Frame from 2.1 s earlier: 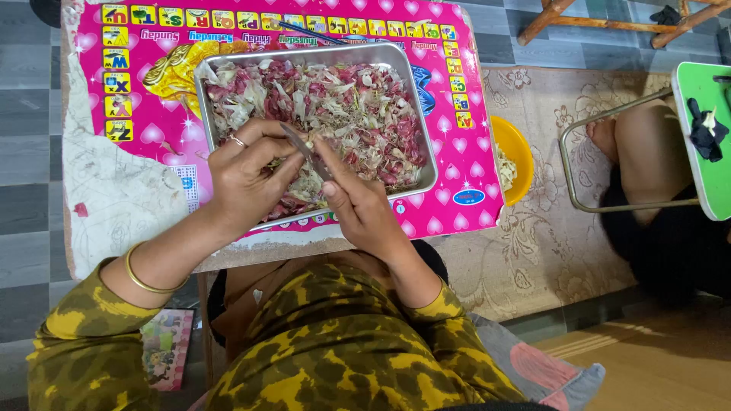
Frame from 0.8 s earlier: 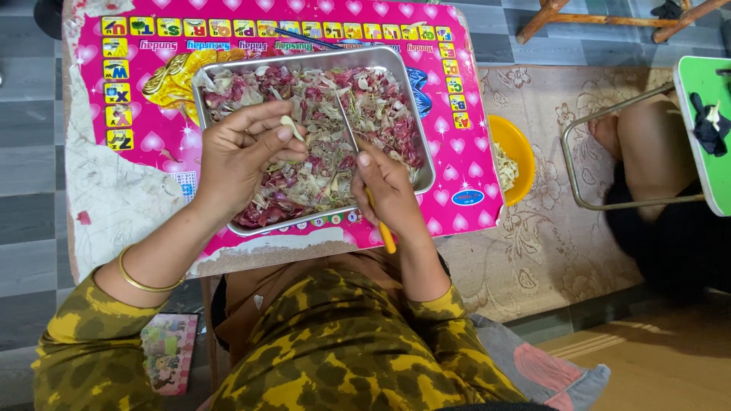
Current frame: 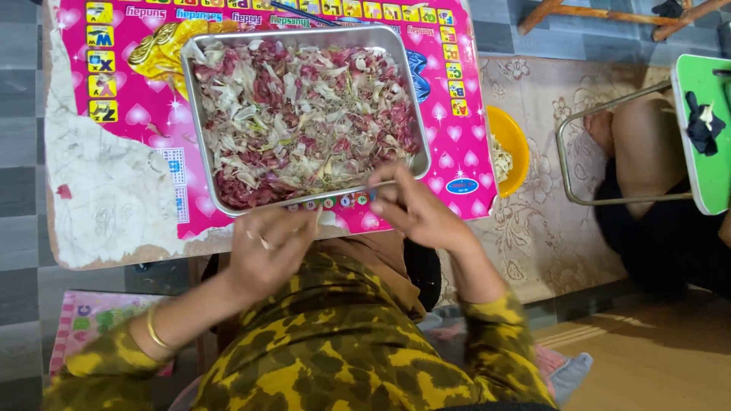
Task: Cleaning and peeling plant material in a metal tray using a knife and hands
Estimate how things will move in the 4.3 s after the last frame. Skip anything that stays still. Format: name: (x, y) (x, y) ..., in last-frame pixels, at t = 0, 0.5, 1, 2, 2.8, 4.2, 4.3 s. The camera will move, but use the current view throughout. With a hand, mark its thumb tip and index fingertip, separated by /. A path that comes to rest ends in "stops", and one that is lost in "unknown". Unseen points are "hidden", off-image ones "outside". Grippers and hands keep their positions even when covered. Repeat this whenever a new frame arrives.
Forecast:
small knife with yellow handle: (375, 192) (389, 222) (376, 225) (377, 206) (531, 160) (372, 137) (364, 141)
left hand: (310, 222)/(310, 228) (319, 221)/(319, 227) (321, 224)/(317, 227) (342, 199)/(338, 189) (284, 143)/(288, 150) (285, 161)/(311, 84) (301, 155)/(315, 78)
right hand: (376, 205)/(369, 182) (383, 222)/(370, 211) (353, 242)/(355, 217) (342, 197)/(347, 175) (533, 155)/(520, 140) (378, 141)/(368, 103) (373, 142)/(358, 107)

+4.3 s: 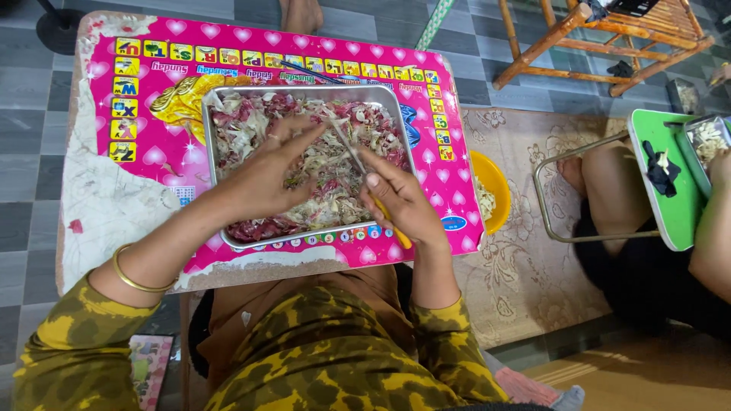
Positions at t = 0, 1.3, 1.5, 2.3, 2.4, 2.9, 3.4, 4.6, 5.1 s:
small knife with yellow handle: (367, 178) (356, 180) (371, 171) (355, 187) (357, 183) (367, 170) (373, 170) (352, 187) (346, 195)
slender pale garlic clove: hidden (334, 161) (349, 152) (330, 164) (332, 163) (327, 161) (322, 159) (320, 163) (327, 168)
left hand: (312, 189)/(326, 124) (311, 175)/(333, 156) (289, 160)/(315, 134) (324, 173)/(333, 159) (325, 173)/(337, 159) (308, 157)/(307, 167) (317, 169)/(328, 154) (312, 174)/(328, 161) (314, 185)/(335, 176)
right hand: (375, 178)/(362, 148) (361, 180)/(348, 154) (373, 170)/(363, 144) (356, 188)/(344, 154) (364, 183)/(347, 157) (368, 176)/(358, 146) (377, 173)/(369, 139) (351, 191)/(354, 144) (356, 196)/(342, 154)

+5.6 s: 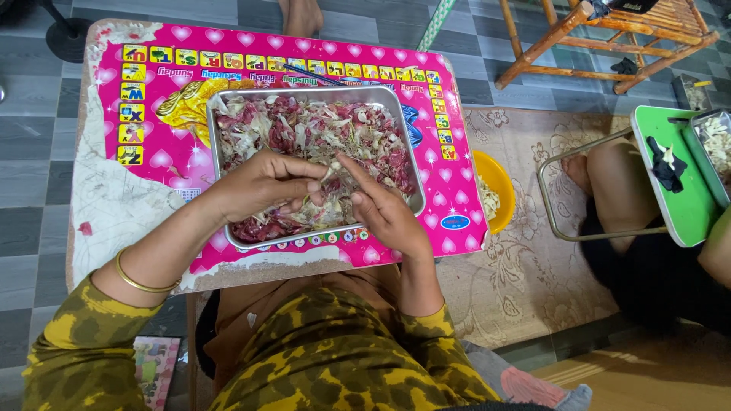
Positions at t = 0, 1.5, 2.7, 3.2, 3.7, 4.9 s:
small knife with yellow handle: (353, 192) (343, 186) (348, 192) (350, 189) (376, 167) (343, 191)
slender pale garlic clove: (331, 170) (326, 153) (328, 157) (329, 155) (325, 153) (329, 158)
left hand: (310, 190)/(330, 172) (301, 175)/(326, 154) (307, 184)/(326, 158) stops
right hand: (354, 199)/(342, 157) (344, 194)/(342, 137) (350, 198)/(343, 151) (346, 197)/(340, 143) (366, 171)/(358, 138) (345, 198)/(344, 150)

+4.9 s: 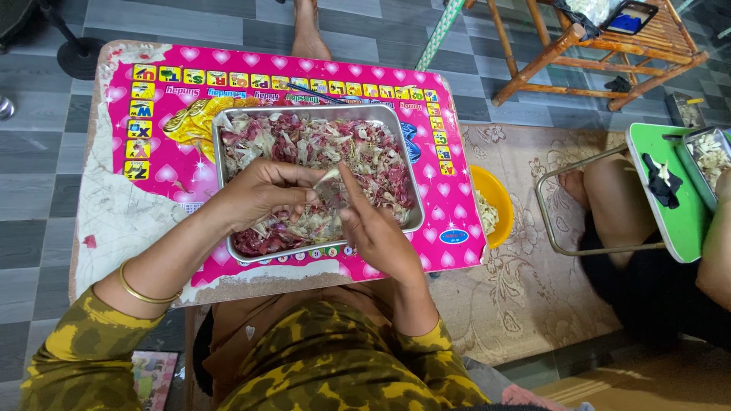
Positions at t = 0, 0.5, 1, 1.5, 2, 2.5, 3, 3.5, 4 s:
small knife with yellow handle: (344, 208) (339, 203) (346, 204) (342, 210) (379, 185) (352, 203) (336, 210) (352, 197) (353, 188)
right hand: (346, 215)/(345, 168) (338, 211)/(329, 171) (345, 213)/(354, 163) (341, 219)/(328, 176) (379, 185)/(368, 180) (352, 212)/(348, 168) (338, 217)/(344, 162) (347, 203)/(339, 163) (352, 197)/(343, 159)

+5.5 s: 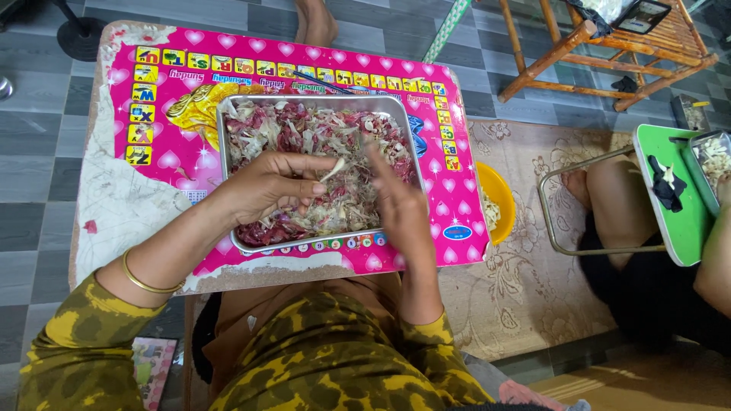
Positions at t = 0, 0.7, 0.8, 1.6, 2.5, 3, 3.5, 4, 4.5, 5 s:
small knife with yellow handle: (378, 180) (352, 203) (354, 200) (354, 197) (377, 174) (347, 200) (363, 192) (351, 191) (350, 200) (368, 196)
right hand: (371, 191)/(363, 158) (351, 211)/(358, 159) (349, 210)/(349, 160) (352, 206)/(353, 162) (378, 175)/(377, 145) (348, 209)/(356, 155) (363, 199)/(355, 161) (355, 203)/(344, 176) (349, 212)/(338, 174) (367, 202)/(375, 154)

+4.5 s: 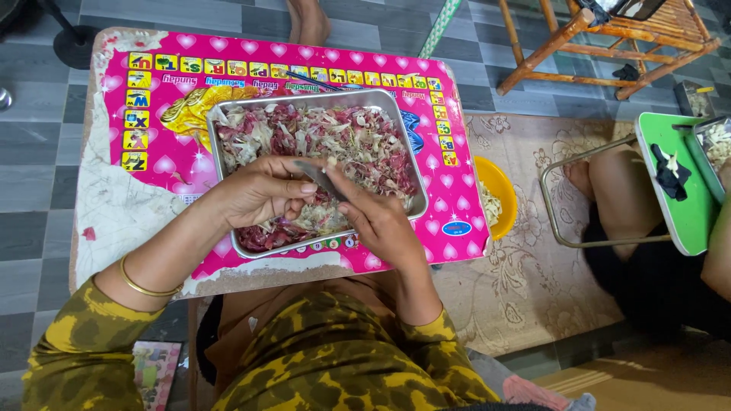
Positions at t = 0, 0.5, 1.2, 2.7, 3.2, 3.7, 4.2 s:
small knife with yellow handle: (342, 199) (361, 194) (380, 196) (352, 196) (353, 194) (351, 195) (357, 202)
slender pale garlic clove: (330, 162) (328, 163) (323, 158) (328, 171) (327, 170) (326, 166) (323, 178)
left hand: (306, 193)/(330, 167) (307, 191)/(328, 162) (306, 188)/(327, 159) (313, 187)/(332, 161) (312, 182)/(331, 162) (311, 184)/(327, 160) (320, 185)/(330, 174)
right hand: (341, 211)/(328, 173) (360, 200)/(367, 151) (375, 182)/(377, 140) (353, 204)/(342, 164) (354, 196)/(340, 161) (353, 198)/(341, 164) (356, 204)/(336, 179)

